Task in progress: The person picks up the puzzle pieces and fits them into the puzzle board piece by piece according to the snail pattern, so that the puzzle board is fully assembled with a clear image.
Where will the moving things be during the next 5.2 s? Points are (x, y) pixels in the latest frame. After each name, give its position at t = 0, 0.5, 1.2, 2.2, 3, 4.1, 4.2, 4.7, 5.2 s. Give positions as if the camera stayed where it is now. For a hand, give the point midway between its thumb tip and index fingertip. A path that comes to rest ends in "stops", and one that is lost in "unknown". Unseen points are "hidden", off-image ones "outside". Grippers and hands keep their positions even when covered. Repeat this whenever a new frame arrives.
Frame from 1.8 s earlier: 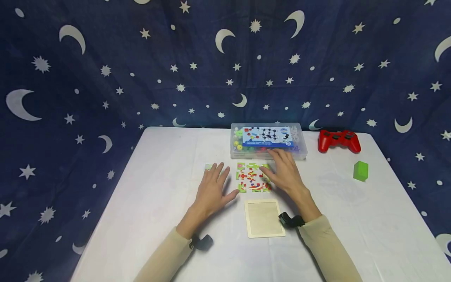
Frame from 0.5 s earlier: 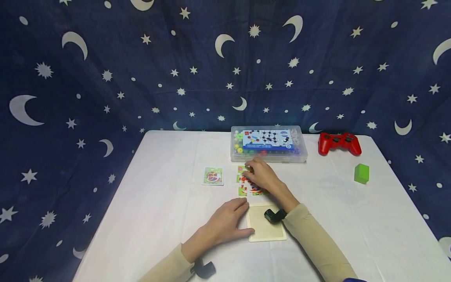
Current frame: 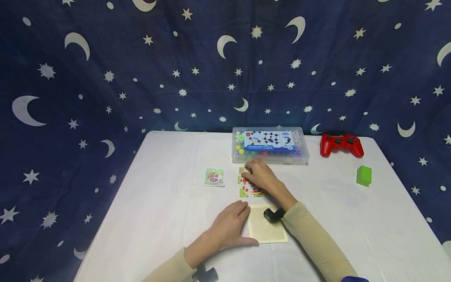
square wooden puzzle board: (268, 224) (265, 223) (262, 219) stops
green and pink corner puzzle piece: (243, 171) (243, 171) (244, 170) (246, 170) (251, 192) (252, 206) stops
left hand: (256, 227) (253, 224) stops
right hand: (245, 171) (245, 171) (246, 170) (248, 170) (255, 192) (254, 207) stops

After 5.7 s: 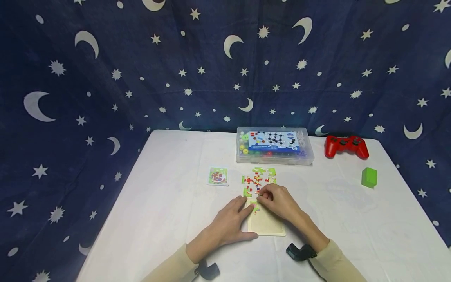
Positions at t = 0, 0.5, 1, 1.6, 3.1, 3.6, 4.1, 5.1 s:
green edge puzzle piece: (259, 171) (259, 171) (259, 171) (259, 171) (258, 170) (261, 173) (262, 180) (262, 202)
right hand: (260, 198) (263, 180) (264, 171) (263, 170) (264, 169) (267, 172) (268, 180) (268, 202)

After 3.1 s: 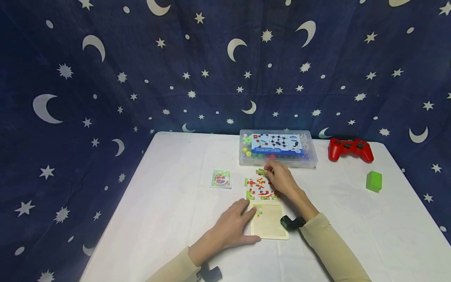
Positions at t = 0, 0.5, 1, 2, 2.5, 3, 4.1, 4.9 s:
green edge puzzle piece: (261, 172) (264, 175) (265, 183) (265, 204) (265, 208) stops
right hand: (267, 171) (270, 174) (271, 182) (271, 204) (271, 208) (267, 212) (272, 188) (279, 175)

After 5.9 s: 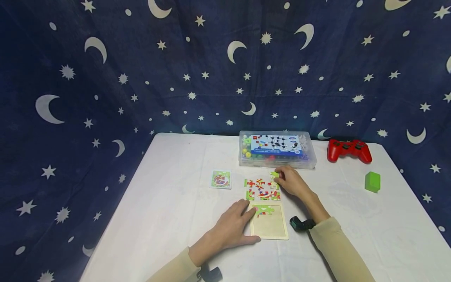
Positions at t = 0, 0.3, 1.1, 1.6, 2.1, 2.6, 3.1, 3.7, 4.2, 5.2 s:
green and white corner puzzle piece: (275, 175) (275, 175) (277, 175) (277, 182) (277, 195) (275, 203) (275, 207) stops
right hand: (278, 176) (278, 176) (282, 174) (283, 181) (282, 194) (281, 204) (281, 209) (278, 211) (277, 212) (267, 193)

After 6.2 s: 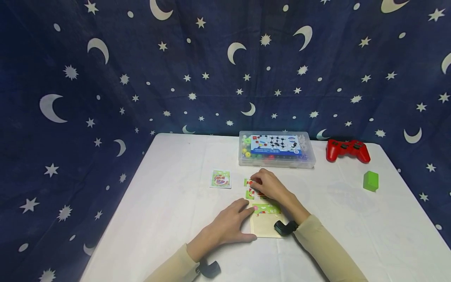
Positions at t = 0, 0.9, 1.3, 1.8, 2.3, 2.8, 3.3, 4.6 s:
red and green edge puzzle piece: (249, 183) (249, 182) (249, 182) (253, 184) (260, 191) (260, 204) (258, 215) (259, 217)
right hand: (252, 183) (252, 183) (252, 182) (256, 183) (264, 190) (265, 203) (263, 215) (261, 219)

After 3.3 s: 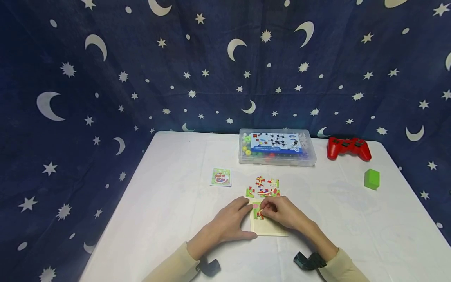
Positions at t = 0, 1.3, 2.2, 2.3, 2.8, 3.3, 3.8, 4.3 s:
right hand: (264, 213) (261, 218) (262, 203) (262, 201) (261, 187) (261, 181) stops

